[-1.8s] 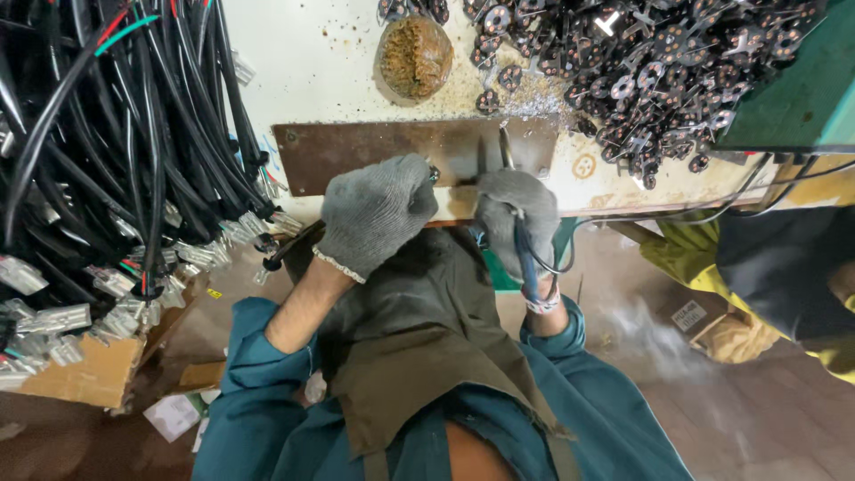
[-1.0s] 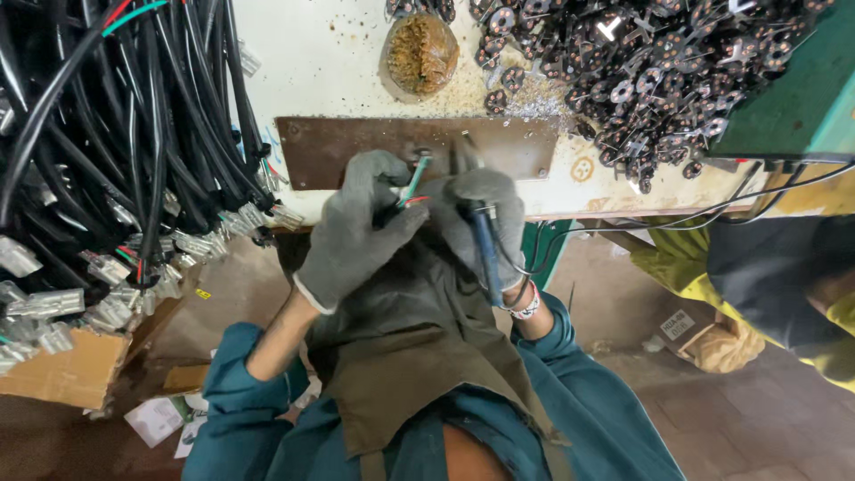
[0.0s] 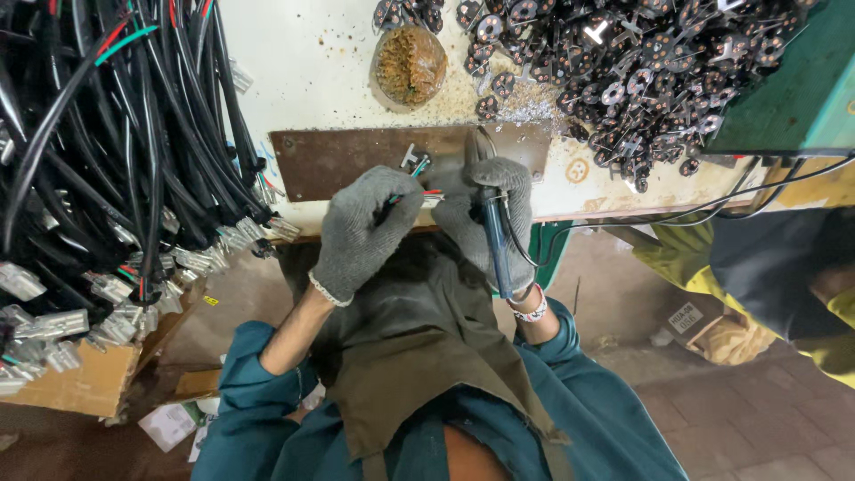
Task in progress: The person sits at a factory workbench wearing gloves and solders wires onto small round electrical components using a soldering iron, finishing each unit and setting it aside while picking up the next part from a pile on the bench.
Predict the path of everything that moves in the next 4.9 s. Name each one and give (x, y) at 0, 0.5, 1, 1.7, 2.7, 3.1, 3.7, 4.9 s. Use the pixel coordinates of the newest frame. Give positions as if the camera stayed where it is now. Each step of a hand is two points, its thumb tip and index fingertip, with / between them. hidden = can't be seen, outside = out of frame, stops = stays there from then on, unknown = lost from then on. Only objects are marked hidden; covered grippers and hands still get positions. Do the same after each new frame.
blue-handled soldering iron: (492, 216) (504, 217) (513, 207) (477, 216) (482, 215) (487, 215) (481, 241) (483, 234)
black cable with round component attached: (385, 211) (390, 216) (318, 128) (376, 220) (352, 219) (348, 223) (347, 212) (342, 209)
left hand: (415, 202)/(412, 194) (425, 204)/(424, 198) (375, 92)/(366, 88) (432, 217)/(425, 206) (421, 185)/(417, 176) (424, 185)/(419, 178) (427, 183)/(414, 179) (425, 197)/(410, 185)
right hand: (447, 202)/(471, 174) (446, 204)/(483, 180) (467, 194)/(507, 174) (440, 209)/(463, 186) (431, 199)/(463, 178) (446, 219)/(473, 178) (457, 223)/(462, 215) (458, 220)/(462, 207)

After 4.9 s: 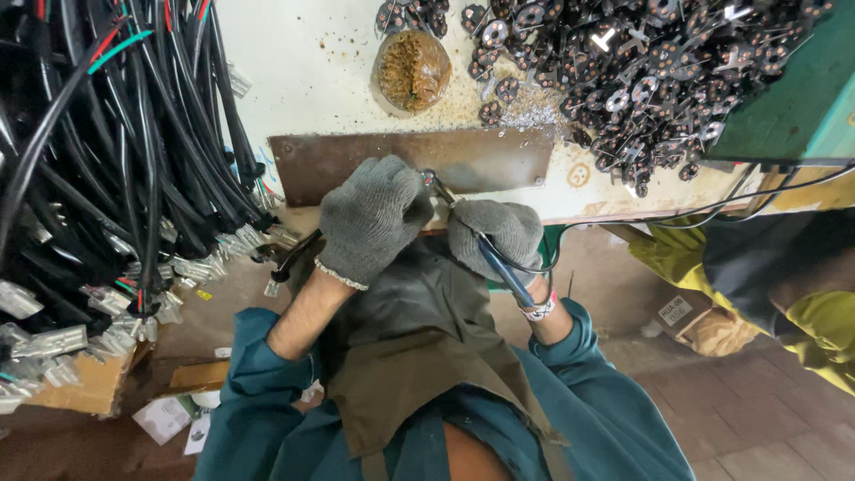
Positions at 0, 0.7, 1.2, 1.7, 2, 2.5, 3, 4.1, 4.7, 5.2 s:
blue-handled soldering iron: (482, 243) (480, 246) (485, 251) (479, 254) (526, 238) (531, 193) (482, 219) (500, 234) (475, 227) (486, 263)
black cable with round component attached: (341, 220) (338, 222) (341, 226) (340, 225) (339, 224) (341, 228) (325, 236) (323, 242) (333, 237) (329, 238)
small round black component: (490, 114) (490, 114) (490, 114) (490, 114) (490, 114) (492, 116) (453, 177) (451, 170) stops
left hand: (425, 208)/(411, 196) (423, 206)/(410, 196) (421, 197)/(411, 195) (426, 196)/(413, 193) (422, 193)/(413, 193) (424, 192)/(415, 197) (403, 202)/(398, 204) (405, 206)/(393, 210) (417, 216)/(411, 203) (414, 210)/(408, 203)
right hand: (458, 229)/(461, 216) (449, 226)/(458, 215) (453, 227)/(463, 220) (452, 243)/(459, 230) (492, 210)/(504, 210) (500, 143)/(523, 133) (445, 203)/(472, 181) (458, 227)/(461, 210) (436, 207)/(463, 192) (456, 252)/(462, 230)

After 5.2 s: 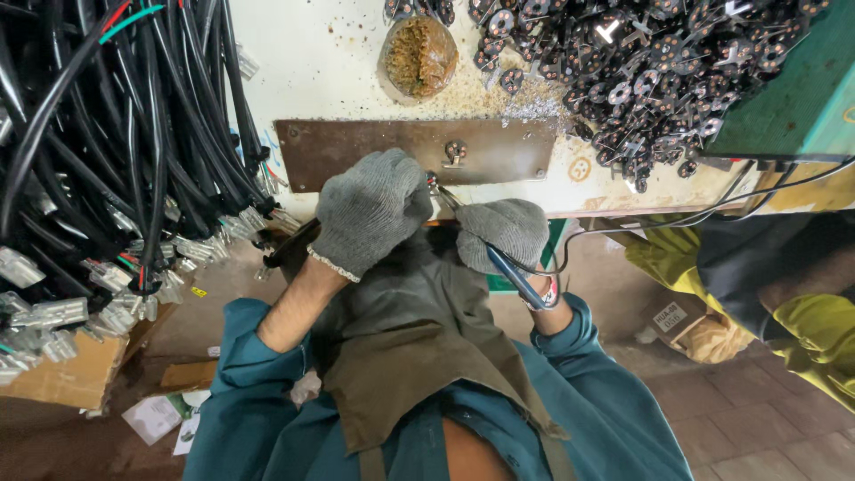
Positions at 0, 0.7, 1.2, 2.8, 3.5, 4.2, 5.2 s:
blue-handled soldering iron: (490, 249) (520, 240) (520, 218) (543, 202) (491, 263) (560, 262) (502, 239)
black cable with red and green wires: hidden hidden hidden hidden (324, 178) (298, 202) (365, 244)
right hand: (460, 237)/(466, 214) (510, 224)/(523, 188) (480, 178)/(483, 171) (498, 184)/(538, 168) (458, 230)/(471, 217) (511, 211)/(519, 202) (432, 234)/(476, 211)

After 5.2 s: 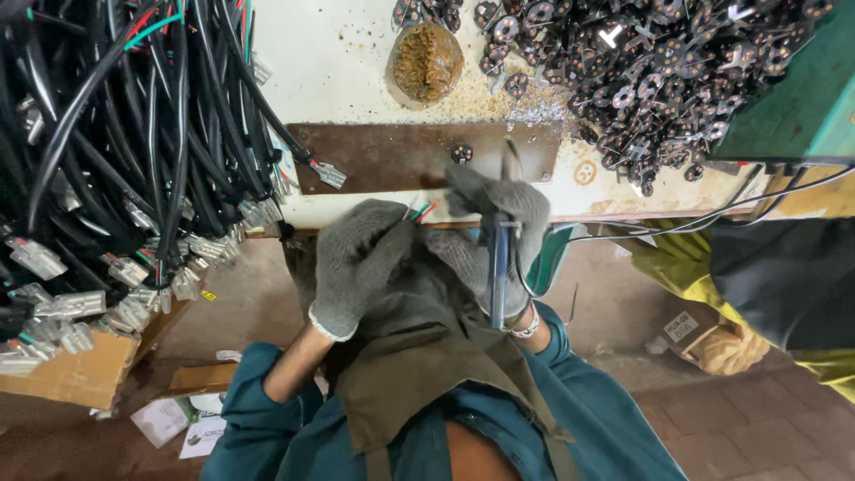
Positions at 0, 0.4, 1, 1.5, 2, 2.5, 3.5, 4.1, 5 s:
blue-handled soldering iron: (502, 235) (498, 231) (515, 219) (506, 197) (506, 213) (497, 238) (490, 239) (491, 232) (582, 231)
black cable with red and green wires: (367, 240) (372, 232) (387, 226) (349, 139) (355, 207) (356, 207) (362, 209) stops
small round black component: (461, 154) (461, 154) (461, 154) (463, 158) (436, 168) (438, 167) (442, 166) stops
left hand: (409, 231)/(407, 215) (408, 224)/(409, 208) (437, 208)/(434, 207) (418, 89)/(397, 88) (424, 181)/(417, 174) (426, 183)/(420, 171) (437, 180)/(434, 165) (438, 176)/(429, 170) (440, 178)/(431, 176)
right hand: (433, 231)/(476, 207) (429, 234)/(471, 202) (455, 199)/(474, 191) (461, 175)/(498, 164) (461, 211)/(487, 180) (470, 214)/(476, 201) (464, 221)/(470, 212) (465, 216)/(470, 206) (540, 208)/(551, 199)

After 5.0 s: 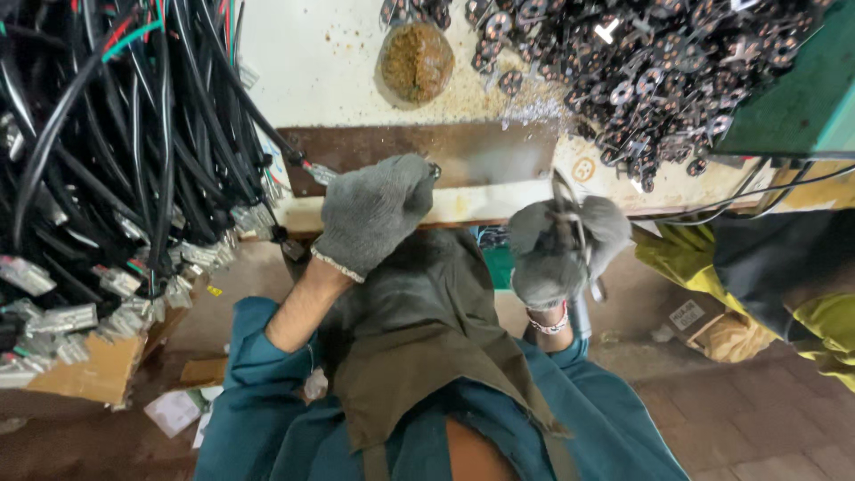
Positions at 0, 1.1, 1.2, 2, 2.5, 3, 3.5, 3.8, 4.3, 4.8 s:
blue-handled soldering iron: (574, 234) (493, 231) (458, 266) (483, 247) (499, 243) (524, 225) (521, 216) (509, 224) (477, 230) (482, 227)
black cable with red and green wires: (353, 214) (359, 225) (363, 228) (364, 242) (371, 245) (329, 191) (344, 127) (343, 202) (367, 239) (369, 230)
small round black component: (434, 171) (421, 183) (420, 183) (398, 177) (423, 197) (339, 113) (369, 37) (379, 133) (427, 192) (434, 185)
left hand: (427, 183)/(418, 182) (417, 193)/(404, 192) (419, 189)/(404, 192) (407, 229)/(412, 207) (416, 236)/(415, 225) (377, 163)/(372, 159) (402, 82)/(390, 76) (402, 169)/(393, 164) (430, 233)/(425, 218) (424, 197)/(419, 189)
right hand: (532, 211)/(542, 201) (441, 202)/(465, 189) (434, 232)/(437, 220) (439, 224)/(463, 223) (437, 228)/(474, 211) (474, 191)/(509, 185) (479, 187)/(513, 180) (479, 187)/(498, 188) (438, 220)/(458, 199) (446, 202)/(467, 192)

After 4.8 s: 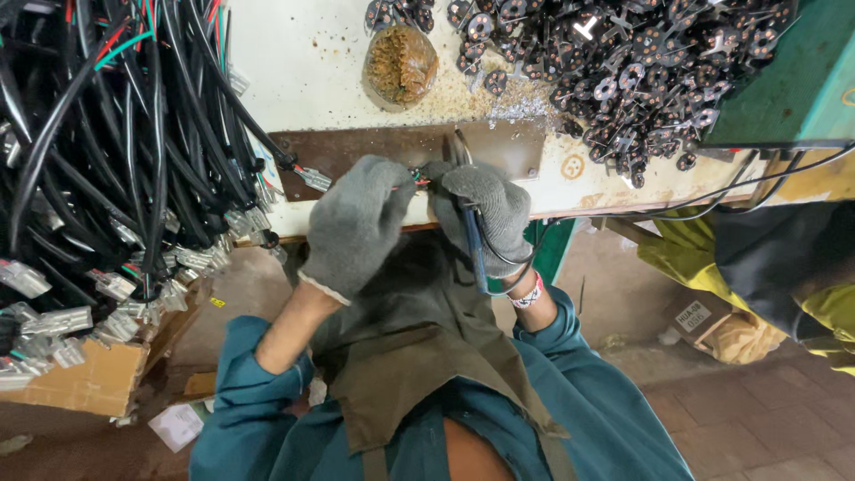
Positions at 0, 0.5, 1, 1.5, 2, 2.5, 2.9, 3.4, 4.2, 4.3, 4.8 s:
blue-handled soldering iron: (470, 216) (468, 212) (476, 214) (478, 235) (465, 240) (467, 241) (467, 231) (470, 233) (543, 268) (525, 229) (477, 220)
black cable with red and green wires: (354, 220) (355, 216) (349, 213) (346, 208) (345, 207) (345, 212) (345, 202) (346, 204) (346, 210) (335, 208) (332, 209)
small round black component: (419, 175) (424, 176) (416, 174) (415, 168) (414, 166) (416, 172) (414, 164) (416, 165) (411, 172) (399, 170) (399, 172)
small round black component: (494, 81) (494, 81) (494, 81) (494, 81) (494, 81) (494, 81) (494, 81) (494, 81) (494, 81) (494, 81) (449, 166)
left hand: (409, 186)/(404, 178) (409, 185)/(404, 175) (405, 185)/(401, 177) (405, 177)/(398, 175) (406, 176)/(395, 180) (407, 181)/(399, 180) (406, 175)/(396, 179) (409, 178)/(398, 178) (400, 177)/(398, 181) (393, 178)/(388, 182) (388, 175)/(381, 177)
right hand: (433, 192)/(452, 180) (419, 199)/(445, 177) (432, 209)/(452, 184) (453, 213)/(455, 204) (436, 233)/(442, 217) (440, 226)/(447, 215) (442, 209)/(447, 203) (442, 216)/(449, 203) (506, 220)/(511, 187) (491, 213)/(503, 185) (459, 174)/(465, 174)

